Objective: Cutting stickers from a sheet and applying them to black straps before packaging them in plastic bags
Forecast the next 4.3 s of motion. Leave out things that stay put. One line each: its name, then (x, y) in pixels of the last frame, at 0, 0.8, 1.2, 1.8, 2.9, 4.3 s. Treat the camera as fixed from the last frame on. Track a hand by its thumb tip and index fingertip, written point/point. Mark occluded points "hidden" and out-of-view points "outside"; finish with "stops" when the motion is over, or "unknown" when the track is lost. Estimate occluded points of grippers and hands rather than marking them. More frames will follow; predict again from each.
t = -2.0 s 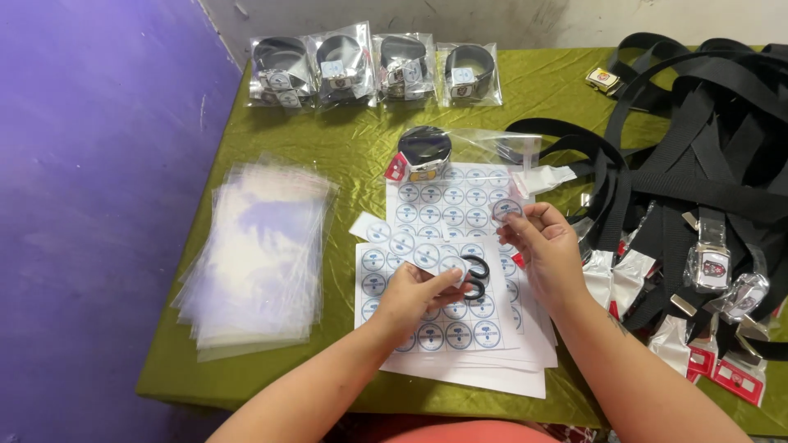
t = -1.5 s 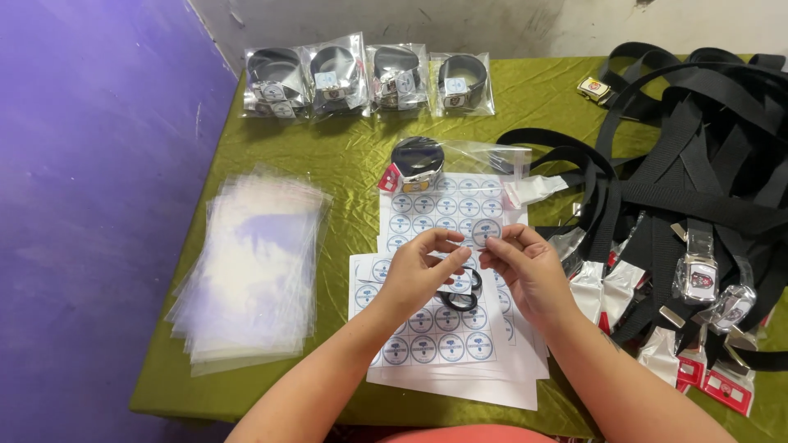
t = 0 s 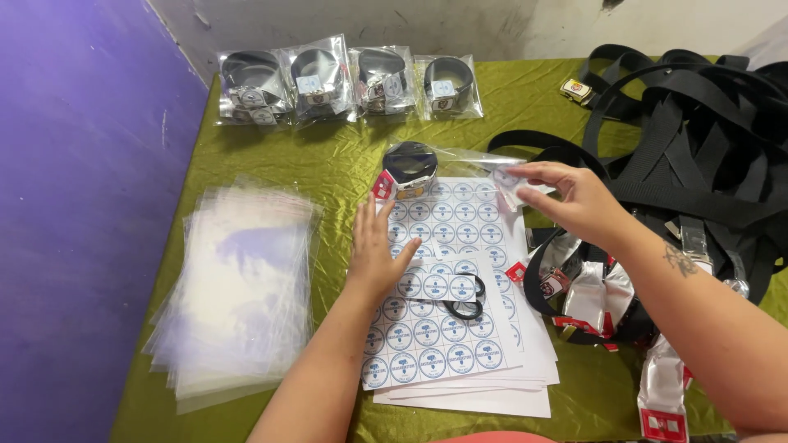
coiled black belt in clear bag: (411, 170) (419, 195) stops
round blue and white sticker: (507, 180) (477, 218) (472, 217) (435, 202) (422, 204) (400, 208)
left hand: (420, 239)/(393, 204) (416, 241)/(395, 209) (418, 244)/(396, 208) (423, 248)/(397, 204) (435, 259)/(397, 212) (435, 259)/(399, 214)
right hand: (520, 194)/(511, 172) (513, 225)/(483, 209) (525, 237)/(483, 224) (460, 218)/(437, 202) (440, 210)/(435, 198) (437, 216)/(413, 208)

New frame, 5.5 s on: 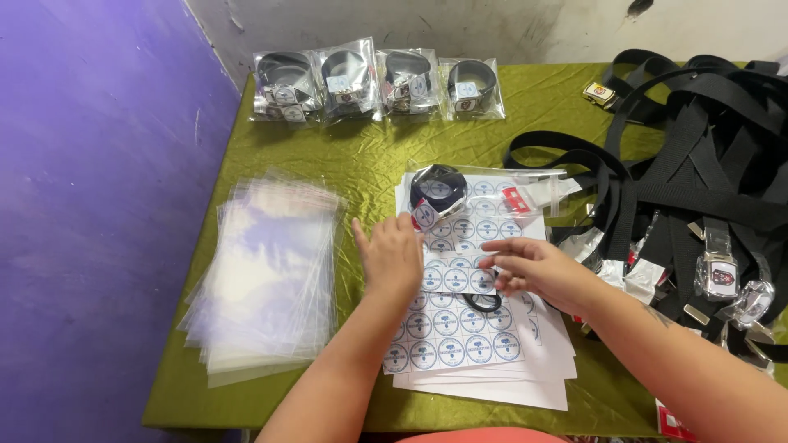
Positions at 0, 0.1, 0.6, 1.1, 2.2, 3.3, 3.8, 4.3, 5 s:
coiled black belt in clear bag: (440, 192) (440, 192) (438, 199) (439, 220) (427, 236) (429, 236) (428, 237) (432, 234) (440, 236)
round blue and white sticker: (425, 214) (425, 214) (451, 221) (462, 243) (462, 250) (465, 251) (463, 249) (468, 243) (471, 244)
left hand: (424, 241)/(407, 229) (413, 240)/(398, 231) (451, 252)/(445, 249) (413, 181)/(411, 191) (405, 206)/(403, 209) (391, 204)/(392, 210) (392, 205)/(392, 211) (393, 205)/(390, 208) (455, 158)/(459, 149)
right hand: (497, 263)/(484, 250) (483, 249)/(475, 239) (487, 212)/(484, 192) (484, 201)/(481, 203) (453, 216)/(455, 213) (472, 212)/(471, 212) (480, 174)/(485, 167) (490, 179)/(500, 163) (475, 205)/(482, 195)

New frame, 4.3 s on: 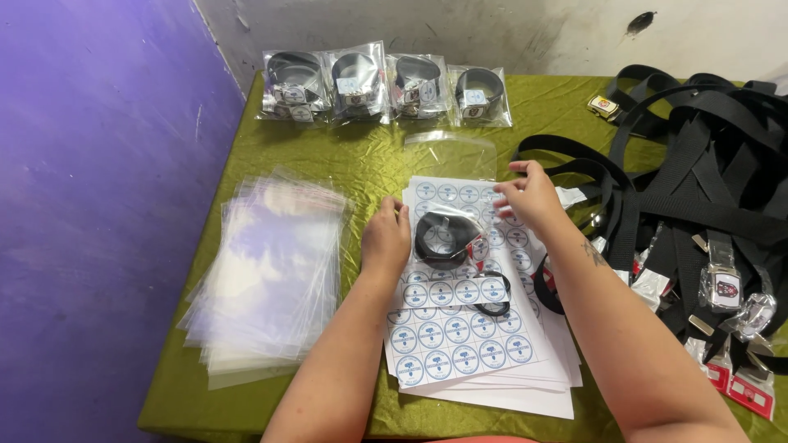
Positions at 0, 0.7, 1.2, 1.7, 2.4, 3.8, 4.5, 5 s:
coiled black belt in clear bag: (446, 239) (451, 241) (452, 239) (449, 234) (450, 235) (456, 229) (454, 214) (457, 207)
left hand: (405, 209)/(401, 212) (469, 164)/(474, 155) (484, 162)/(491, 160) (391, 188)/(384, 188) (417, 198)/(414, 202) (417, 200)/(416, 187) (416, 187)/(418, 176) (416, 188)/(414, 188)
right hand: (502, 186)/(511, 170) (487, 211)/(494, 202) (493, 215)/(500, 208) (504, 203)/(508, 194) (490, 204)/(499, 197) (500, 198)/(496, 185) (509, 192)/(511, 181) (521, 185)/(516, 187)

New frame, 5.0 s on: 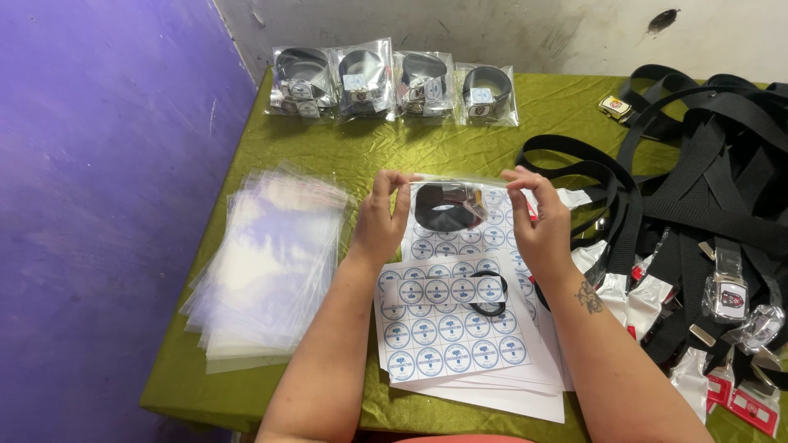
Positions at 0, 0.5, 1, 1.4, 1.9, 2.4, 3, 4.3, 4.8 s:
coiled black belt in clear bag: (448, 207) (460, 208) (452, 201) (453, 202) (470, 161) (513, 63) (488, 81) stops
round blue and white sticker: hidden (490, 231) (473, 229) (460, 237) (477, 190) (502, 73) (476, 89) stops
left hand: (408, 186)/(407, 186) (437, 196)/(437, 202) (425, 186)/(424, 185) (429, 194)/(422, 184) (409, 184)/(395, 175) (443, 210)/(439, 188) (439, 210)/(436, 191) (440, 214)/(440, 197) (443, 225)/(445, 213)
right hand: (513, 187)/(508, 188) (522, 187)/(521, 184) (485, 202)/(488, 189) (490, 198)/(488, 195) (495, 156)/(501, 158) (531, 56)/(532, 75) (493, 74)/(506, 89) (542, 72)/(558, 32) (647, 216)/(642, 174)

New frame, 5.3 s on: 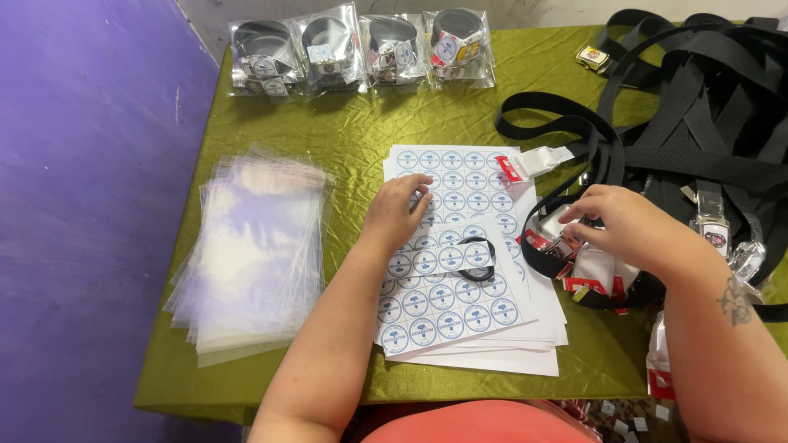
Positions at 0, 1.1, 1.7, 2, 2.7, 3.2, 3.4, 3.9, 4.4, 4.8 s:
cut strip of stickers: (435, 260) (423, 239) hidden hidden hidden hidden hidden hidden hidden hidden
black belt with red-tagged buckle wrapper: (607, 158) (607, 158) (615, 102) (575, 79) (494, 123) (499, 134) (521, 137) (548, 161) (511, 185) (498, 188)
black-handled scissors: (475, 269) (465, 212) (467, 215) stops
left hand: (429, 196)/(431, 186) (458, 257)/(480, 235) (514, 239)/(502, 208) (478, 157)/(502, 109) (471, 177)/(474, 170) (465, 157)/(477, 138) (458, 140)/(460, 138) (482, 202)/(480, 150) (486, 175)/(477, 188) (495, 165)/(487, 181)
right hand: (568, 229)/(563, 228) (671, 194)/(670, 188) (641, 146)/(621, 147) (603, 89)/(572, 70) (509, 144)/(486, 113) (506, 136)/(497, 120) (518, 149)/(508, 148) (531, 140)/(519, 154) (520, 156)/(486, 157) (502, 179)/(509, 190)

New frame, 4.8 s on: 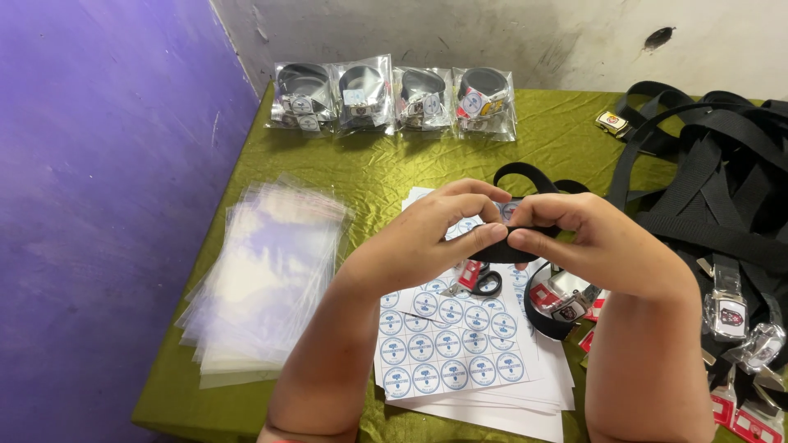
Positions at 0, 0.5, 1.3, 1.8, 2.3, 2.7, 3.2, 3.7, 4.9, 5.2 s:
black belt with red-tagged buckle wrapper: (505, 249) (508, 216) (472, 226) (474, 226) (480, 243) (471, 230) (492, 226) (482, 226) (491, 175) (493, 161)
left hand: (503, 228)/(495, 240) (475, 193)/(480, 200) (432, 210)/(422, 218) (439, 208)/(427, 220) (469, 230)/(452, 238) (421, 213)/(410, 224) (479, 219)/(476, 218) (444, 208)/(435, 221) (467, 176)/(468, 183) (449, 166)/(454, 171)
right hand: (510, 238)/(516, 249) (540, 221)/(540, 234) (508, 228)/(522, 231) (524, 225)/(526, 225) (497, 247)/(500, 239) (522, 233)/(523, 232) (513, 233)/(514, 226) (521, 232)/(524, 229) (556, 196)/(523, 179) (501, 238)/(474, 198)

